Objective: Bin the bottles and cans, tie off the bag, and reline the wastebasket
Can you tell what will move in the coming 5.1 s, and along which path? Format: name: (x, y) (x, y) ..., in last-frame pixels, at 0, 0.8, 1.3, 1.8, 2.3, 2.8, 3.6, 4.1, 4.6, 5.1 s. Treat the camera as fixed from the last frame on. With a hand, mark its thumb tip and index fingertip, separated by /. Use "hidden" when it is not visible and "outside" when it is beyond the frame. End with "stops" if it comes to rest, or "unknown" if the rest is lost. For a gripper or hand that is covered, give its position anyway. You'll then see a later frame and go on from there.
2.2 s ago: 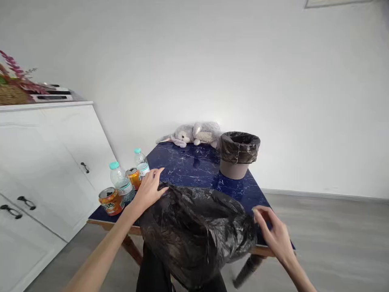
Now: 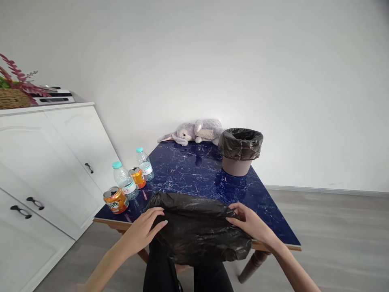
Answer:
spare black trash bag: (198, 227) (198, 217) (197, 215) (196, 210) (198, 206) (197, 204) (197, 203) (197, 212) (216, 209) (219, 207)
left hand: (164, 224)/(166, 217) (197, 209)/(194, 193) (183, 268)/(194, 221) (157, 223)/(165, 217) (188, 202)/(194, 187) (186, 208)/(187, 193) (154, 228)/(157, 220) (159, 241)/(167, 232) (203, 225)/(209, 207) (210, 219)/(214, 202)
right hand: (228, 218)/(228, 212) (213, 208)/(213, 194) (216, 216)/(212, 201) (227, 245)/(216, 217) (229, 198)/(228, 191) (215, 204)/(215, 193) (191, 233)/(186, 206) (178, 226)/(172, 207) unknown

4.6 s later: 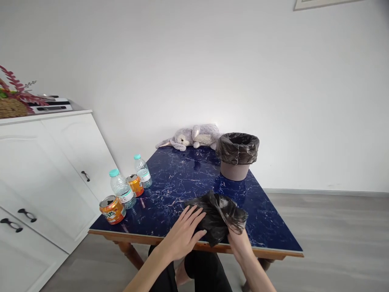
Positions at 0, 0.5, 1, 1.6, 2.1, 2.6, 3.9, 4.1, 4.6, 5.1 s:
spare black trash bag: (216, 216) (221, 213) (213, 210) (204, 215) (206, 213) (204, 213) (238, 206) stops
mauve plastic wastebasket: (236, 163) (236, 163) (236, 163) (236, 163) (236, 163) (236, 163) (236, 163) (235, 165) (204, 177) (196, 187)
translucent black bin liner: (238, 148) (238, 148) (238, 148) (238, 148) (238, 148) (238, 148) (238, 148) (232, 152) (203, 163) (196, 172)
left hand: (203, 233)/(209, 214) (210, 226)/(214, 209) (197, 237)/(200, 214) (192, 227)/(192, 225) (198, 217)/(204, 202) (195, 222)/(200, 205) (184, 216)/(184, 204) (183, 217)/(183, 206) (183, 217)/(183, 207) (171, 217)/(174, 208)

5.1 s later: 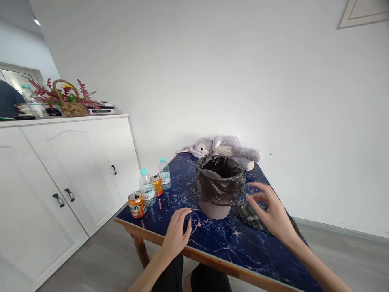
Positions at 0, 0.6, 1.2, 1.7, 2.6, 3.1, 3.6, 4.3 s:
mauve plastic wastebasket: (217, 196) (217, 196) (217, 196) (217, 196) (207, 197) stops
translucent black bin liner: (219, 182) (219, 182) (219, 182) (219, 182) (208, 184) stops
clear bottle with teal cap: (165, 174) (165, 174) (193, 138) (204, 165) hidden hidden hidden hidden
clear bottle with teal cap: (147, 187) (147, 187) (147, 187) (147, 187) (148, 188) (136, 160) (208, 169) hidden
left hand: (190, 219)/(193, 211) (164, 162)/(162, 154) (182, 135)/(179, 123) (207, 167)/(211, 164) (152, 169)/(149, 164) (139, 150)/(139, 143) (212, 163)/(216, 155) (165, 182)/(163, 175)
right hand: (248, 196)/(247, 186) (251, 230)/(247, 230) (251, 229)/(247, 230) (250, 223)/(245, 223) (226, 169)/(228, 160) (227, 170)/(223, 166) stops

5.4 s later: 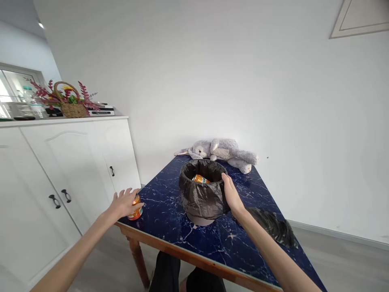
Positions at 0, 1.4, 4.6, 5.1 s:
mauve plastic wastebasket: (202, 200) (195, 170) stops
translucent black bin liner: (204, 192) (204, 193) (214, 129) (297, 245)
orange soda can: (134, 208) (205, 179) hidden hidden
left hand: (144, 200)/(140, 189) (179, 181)/(182, 190) (168, 79)/(181, 79) (225, 192)/(231, 194)

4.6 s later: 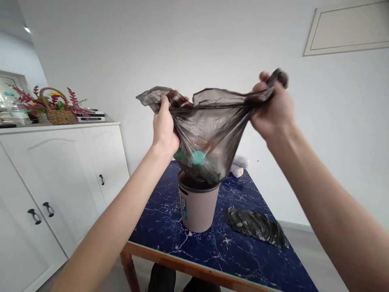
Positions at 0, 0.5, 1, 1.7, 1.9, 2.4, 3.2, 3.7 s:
translucent black bin liner: (207, 138) (286, 245) (224, 216) (210, 221) (211, 227) (212, 225) (211, 230) (210, 234)
left hand: (163, 93)/(174, 92) (219, 198)/(225, 200) (199, 184)/(202, 185) (207, 191)/(203, 183) (226, 205)/(221, 201) (218, 198)/(217, 196) (197, 181)/(199, 196) (203, 185)/(206, 200)
right hand: (263, 79)/(262, 77) (273, 128)/(277, 137) (230, 153)/(228, 162) (220, 168)/(222, 175) (203, 174)/(203, 185) (221, 213)/(216, 180) (223, 186)/(223, 195) (207, 198)/(206, 205)

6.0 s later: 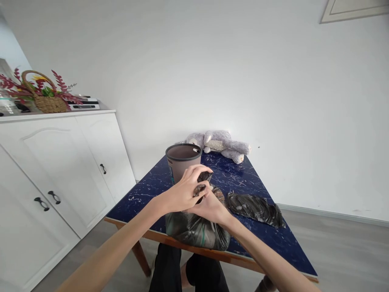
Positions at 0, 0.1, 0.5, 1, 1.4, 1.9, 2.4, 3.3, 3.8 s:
translucent black bin liner: (198, 225) (196, 228) (201, 225) (205, 230) (207, 240) (205, 238) (201, 229) (210, 235) (215, 227)
left hand: (208, 191)/(215, 185) (210, 196)/(217, 196) (197, 212)/(176, 182) (195, 211)/(195, 213) (197, 214)/(203, 225) (193, 211)/(202, 215) (195, 185)/(203, 187) (195, 191)/(195, 190) unknown
right hand: (185, 206)/(190, 193) (187, 203)/(189, 196) (202, 179)/(187, 192) (202, 183)/(201, 197) (198, 206)/(211, 220) (223, 205)/(207, 198) (216, 196)/(202, 190) (221, 216)/(207, 211) (246, 231)/(241, 229)

